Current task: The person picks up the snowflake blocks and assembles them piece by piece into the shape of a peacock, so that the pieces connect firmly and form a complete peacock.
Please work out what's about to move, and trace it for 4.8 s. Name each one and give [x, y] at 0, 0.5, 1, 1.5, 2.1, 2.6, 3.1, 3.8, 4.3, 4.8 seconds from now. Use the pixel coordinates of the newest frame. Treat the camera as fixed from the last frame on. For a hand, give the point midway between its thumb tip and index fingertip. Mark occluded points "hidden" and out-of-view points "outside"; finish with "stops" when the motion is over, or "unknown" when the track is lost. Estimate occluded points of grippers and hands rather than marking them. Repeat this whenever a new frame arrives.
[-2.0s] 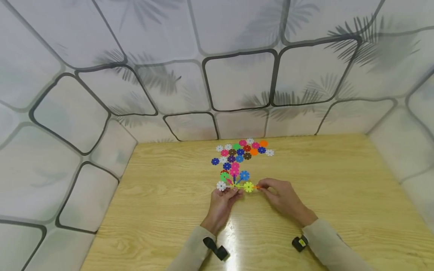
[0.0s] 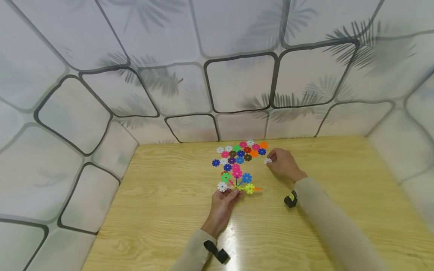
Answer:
white snowflake block: [268, 161] [258, 173] [255, 177] [259, 177] [256, 176] [255, 174] [254, 175] [254, 175] [257, 177] [258, 186]
right hand: [267, 161] [256, 173] [255, 178] [260, 177] [257, 176] [255, 175] [254, 175] [251, 178] [257, 178] [259, 187]

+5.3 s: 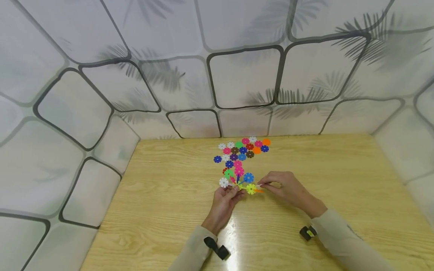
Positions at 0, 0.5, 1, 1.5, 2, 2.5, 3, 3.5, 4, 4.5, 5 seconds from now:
light blue snowflake block: [249, 178] [248, 177] [248, 178] [250, 179] [253, 171] [258, 162] stops
dark blue snowflake block: [264, 148] [264, 148] [264, 148] [264, 148] [264, 148] [264, 148] [266, 149] [264, 155] [253, 174] [249, 178] [249, 177]
right hand: [260, 186] [258, 186] [256, 187] [256, 175] [253, 171] [262, 153] [264, 150] [265, 155] [256, 173] [252, 177] [250, 174]

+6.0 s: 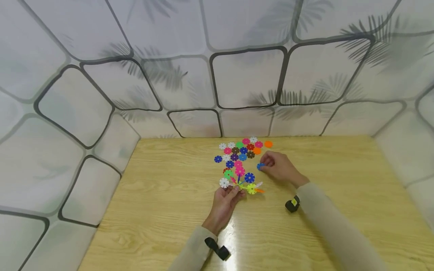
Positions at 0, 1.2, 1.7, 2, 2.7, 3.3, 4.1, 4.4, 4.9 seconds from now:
light blue snowflake block: [260, 166] [257, 173] stops
brown snowflake block: [251, 154] [251, 154] [251, 154] [251, 154] [251, 154] [251, 160] [246, 162] [248, 166] [253, 168]
right hand: [260, 166] [259, 174] [258, 176] [257, 177] [257, 155] [250, 162] [250, 161] [252, 166] [256, 169]

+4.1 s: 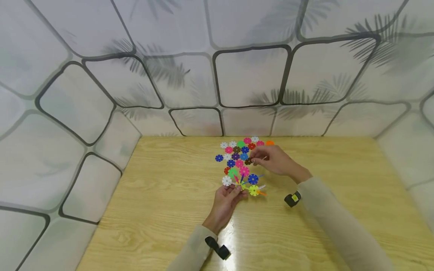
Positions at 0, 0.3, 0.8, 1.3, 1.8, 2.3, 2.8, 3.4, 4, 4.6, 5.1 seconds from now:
brown snowflake block: [248, 161] [250, 165] [254, 168] [264, 172] [260, 179] [261, 181] [262, 180] [260, 180] [261, 182] [260, 183] [260, 186]
orange snowflake block: [258, 150] [258, 150] [258, 150] [258, 150] [258, 150] [258, 150] [258, 150] [258, 150] [262, 159] [259, 170] [256, 174]
right hand: [251, 161] [253, 165] [257, 168] [269, 173] [264, 182] [263, 183] [264, 183] [265, 152] [260, 159] [259, 170] [257, 175]

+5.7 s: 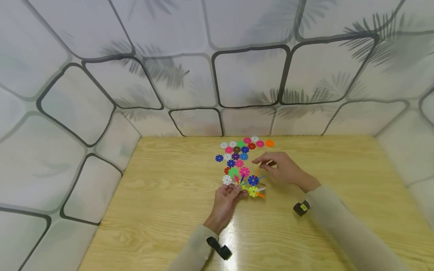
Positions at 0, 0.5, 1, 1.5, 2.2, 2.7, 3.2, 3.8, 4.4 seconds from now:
orange snowflake block: [269, 143] [269, 143] [273, 151] [258, 162] [254, 171] stops
pink snowflake block: [260, 144] [260, 144] [260, 144] [260, 144] [260, 144] [260, 144] [260, 144] [260, 144] [260, 153]
right hand: [257, 164] [268, 143] [270, 151] [261, 161] [255, 171] [254, 172] [257, 173] [259, 145] [261, 154]

